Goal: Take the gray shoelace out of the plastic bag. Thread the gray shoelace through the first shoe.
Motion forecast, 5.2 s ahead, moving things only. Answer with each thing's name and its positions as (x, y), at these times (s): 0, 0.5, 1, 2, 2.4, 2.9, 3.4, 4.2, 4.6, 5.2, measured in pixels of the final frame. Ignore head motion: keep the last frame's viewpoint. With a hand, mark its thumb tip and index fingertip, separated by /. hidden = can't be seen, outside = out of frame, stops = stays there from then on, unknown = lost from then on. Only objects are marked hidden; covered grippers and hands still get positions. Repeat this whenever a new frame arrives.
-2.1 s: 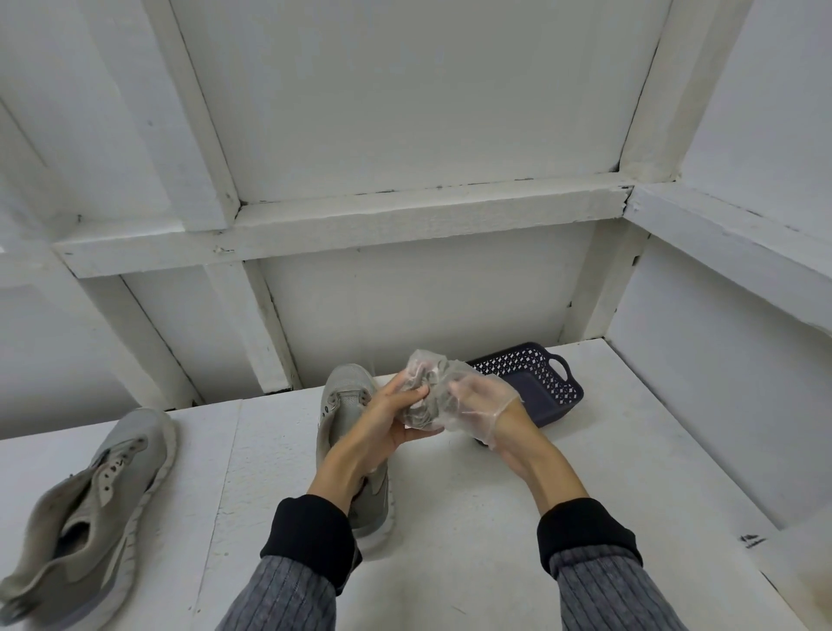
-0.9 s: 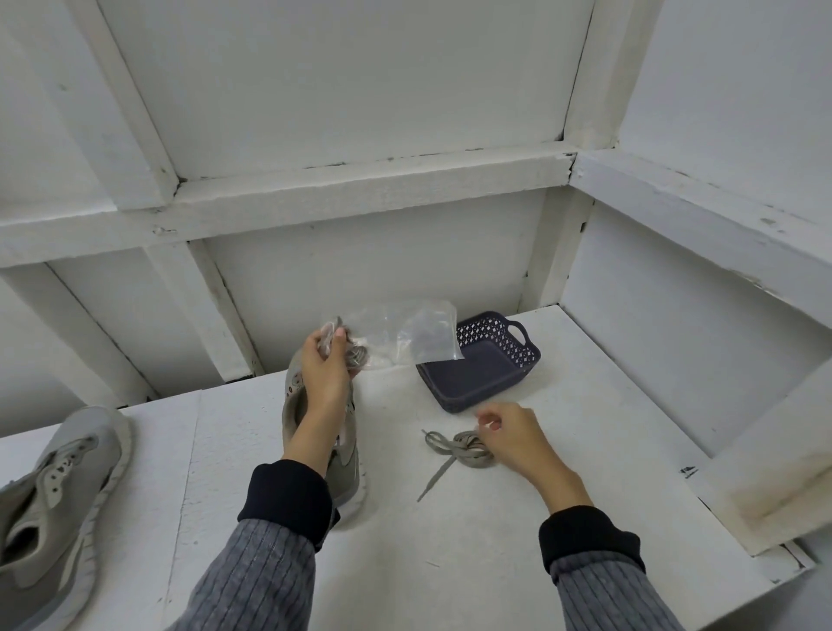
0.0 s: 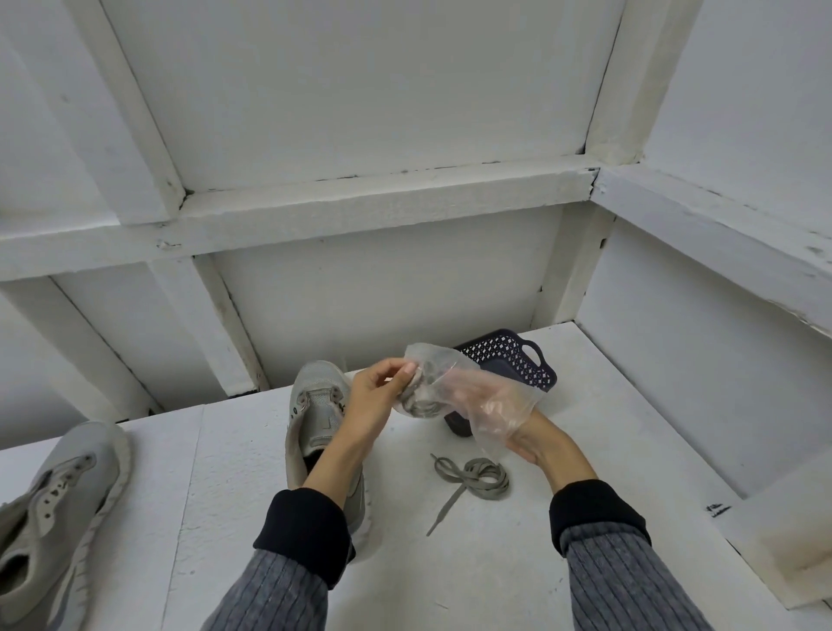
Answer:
clear plastic bag: (468, 390) (491, 384) (484, 368) (506, 366) stops
gray shoelace: (424, 397) (476, 379) (574, 383) (589, 395) (588, 398) (565, 399) (410, 389) (103, 495) (176, 468) (253, 440)
dark perforated plastic basket: (501, 364) (501, 364) (501, 364) (490, 379) (490, 380) (501, 372) stops
gray sneaker: (322, 449) (322, 449) (322, 449) (322, 449) (322, 449) (322, 449) (322, 449) (326, 444) (397, 419) (405, 421)
gray sneaker: (55, 523) (55, 523) (55, 523) (55, 523) (55, 523) (55, 523) (55, 523) (54, 538) (136, 507) (221, 495)
left hand: (412, 367)/(422, 369) (436, 357)/(428, 346) (447, 357)/(430, 345) (512, 379)/(515, 359) (475, 375)/(479, 368) (462, 365)/(459, 361) (391, 386)/(401, 375) (75, 503)/(78, 508) (147, 467)/(160, 489) (240, 435)/(249, 435)
right hand: (444, 389)/(430, 382) (491, 370)/(483, 374) (584, 379)/(576, 377) (598, 391)/(590, 389) (598, 391)/(591, 387) (575, 394)/(567, 390) (420, 375)/(415, 364) (291, 502)/(305, 491) (371, 455)/(377, 451) (300, 427)/(299, 417)

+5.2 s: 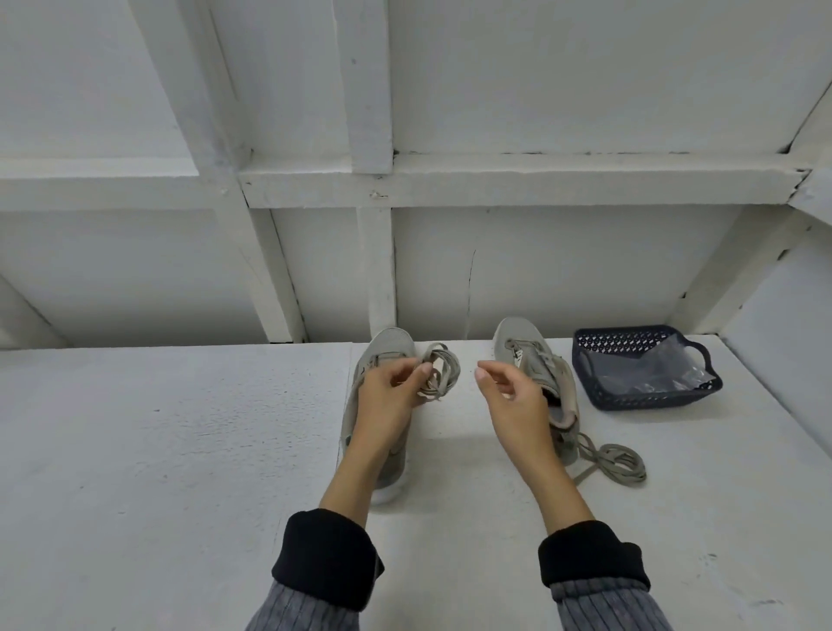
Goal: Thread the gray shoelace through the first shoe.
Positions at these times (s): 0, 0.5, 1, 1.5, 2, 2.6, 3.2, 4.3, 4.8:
gray shoelace: (439, 371) (442, 371) (443, 387) (462, 386) (448, 379) (455, 381) (467, 385) (473, 396) (468, 394)
left hand: (428, 364)/(438, 366) (399, 357)/(405, 362) (371, 340)/(379, 327) (379, 333)/(380, 324) (399, 333)/(409, 361) (371, 342)/(375, 343) (382, 342)/(385, 336) (400, 388)/(395, 377) (400, 387)/(400, 384)
right hand: (477, 369)/(474, 361) (464, 364)/(460, 363) (466, 376)/(468, 364) (401, 369)/(395, 371) (441, 336)/(436, 358) (460, 350)/(452, 361) (407, 354)/(402, 357) (423, 381)/(419, 382) (411, 387)/(406, 387)

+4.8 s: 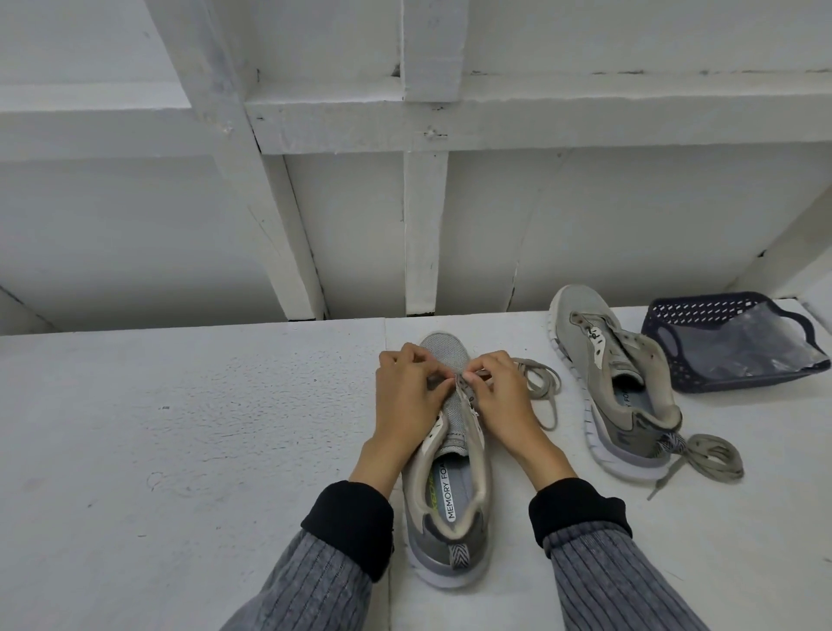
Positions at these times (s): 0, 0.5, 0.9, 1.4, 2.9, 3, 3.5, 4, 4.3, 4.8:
gray shoelace: (538, 383) (537, 382) (497, 389) (535, 384) (534, 384) (534, 386) (518, 383) (480, 375) stops
left hand: (455, 374)/(452, 371) (424, 368)/(418, 364) (441, 375)/(426, 368) (413, 380)/(419, 383) (351, 365)/(362, 369) (367, 363)/(375, 367) (403, 379)/(404, 377) (322, 368)/(337, 378) (418, 370)/(417, 371) (416, 368)/(422, 364)
right hand: (466, 374)/(461, 375) (435, 361)/(432, 365) (465, 311)/(459, 313) (432, 374)/(434, 378) (436, 409)/(452, 388) (447, 413)/(452, 398) (466, 401)/(465, 407) (475, 398)/(472, 400) stops

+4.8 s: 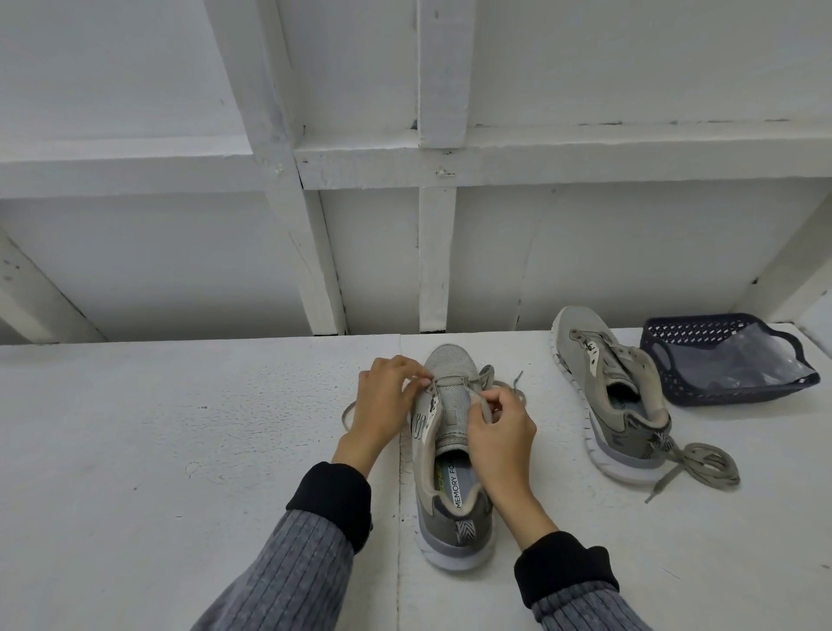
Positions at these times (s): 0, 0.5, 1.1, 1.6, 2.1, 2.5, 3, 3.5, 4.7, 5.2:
gray shoelace: (482, 380) (392, 387) (425, 382) (388, 388) (386, 389) (364, 391) (398, 387) (475, 378) (451, 379) (458, 378)
left hand: (427, 373)/(432, 371) (311, 393)/(310, 389) (393, 375)/(394, 379) (347, 391)/(344, 405) (351, 406)/(354, 397) (435, 352)/(440, 345) (458, 365)/(464, 369) (451, 355)/(455, 357) (462, 371)/(463, 382) (448, 368)/(444, 393)
right hand: (476, 400)/(474, 400) (477, 399)/(475, 401) (477, 399)/(475, 399) (476, 399)/(474, 400) (475, 401)/(473, 401) (464, 397)/(469, 397) (523, 370)/(522, 381) (506, 334)/(504, 329) (475, 368)/(470, 365) (477, 368)/(474, 367)

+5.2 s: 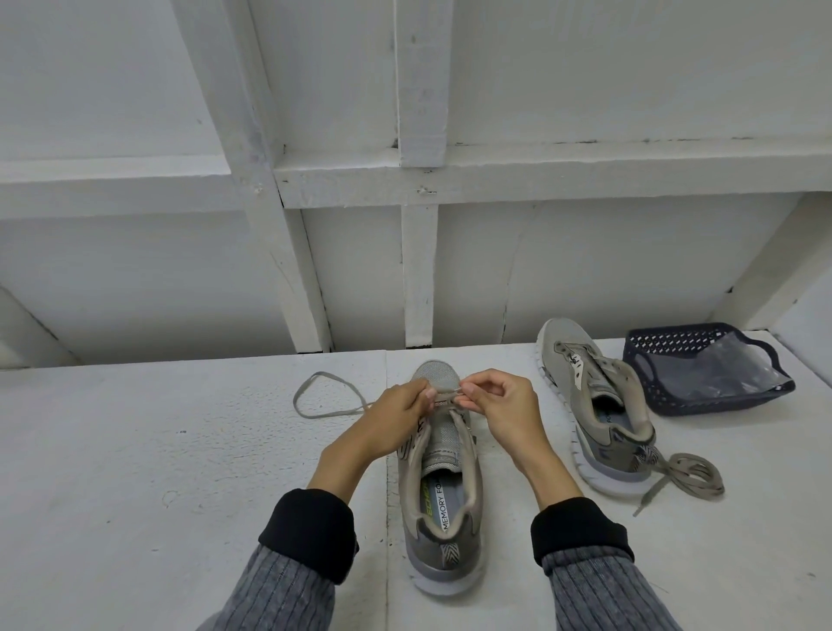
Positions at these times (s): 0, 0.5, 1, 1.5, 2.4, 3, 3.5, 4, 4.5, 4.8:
gray shoelace: (445, 396) (442, 390) (438, 393) (447, 392) (457, 371) (453, 363) (471, 396) (461, 330) (449, 309) (459, 340)
left hand: (434, 385)/(430, 411) (423, 372)/(424, 397) (429, 370)/(431, 392) (426, 374)/(432, 395) (431, 359)/(429, 388) (445, 350)/(445, 375) (448, 350)/(447, 374) (448, 398)/(443, 384) (456, 398)/(443, 378) (433, 345)/(450, 335)
right hand: (463, 385)/(460, 384) (470, 379)/(468, 374) (461, 380)/(456, 381) (475, 382)/(472, 376) (491, 368)/(481, 385) (466, 358)/(456, 380) (489, 353)/(478, 344) (468, 321)/(459, 339) (457, 296)/(450, 319) (474, 330)/(475, 357)

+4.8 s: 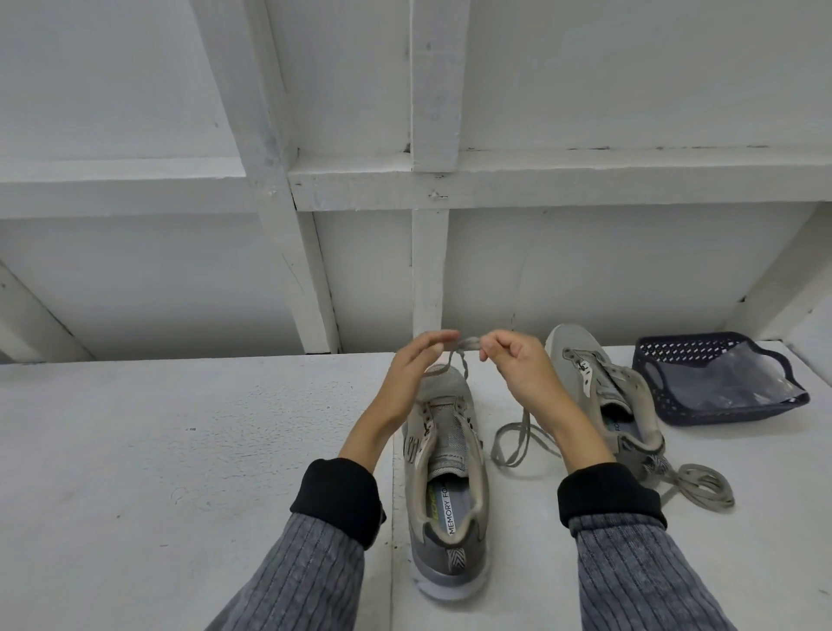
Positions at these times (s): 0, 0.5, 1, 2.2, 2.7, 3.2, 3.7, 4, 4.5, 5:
gray shoelace: (468, 345) (470, 350) (464, 352) (478, 394) (463, 387) (439, 394) (468, 342) (475, 366) (454, 360) (437, 349)
left hand: (441, 349)/(458, 340) (447, 346)/(446, 373) (453, 332)/(459, 352) (398, 336)/(416, 346) (406, 354)/(421, 361) (422, 369)/(423, 392) (416, 394)/(419, 376) (424, 393)/(425, 390) (424, 342)/(433, 361) (343, 365)/(353, 374)
right hand: (483, 335)/(483, 362) (495, 348)/(494, 371) (455, 400)/(453, 390) (538, 357)/(528, 361) (480, 387)/(472, 383) (443, 358)/(424, 374) (487, 338)/(481, 341) (499, 369)/(492, 365) (472, 357)/(465, 382) (509, 332)/(510, 349)

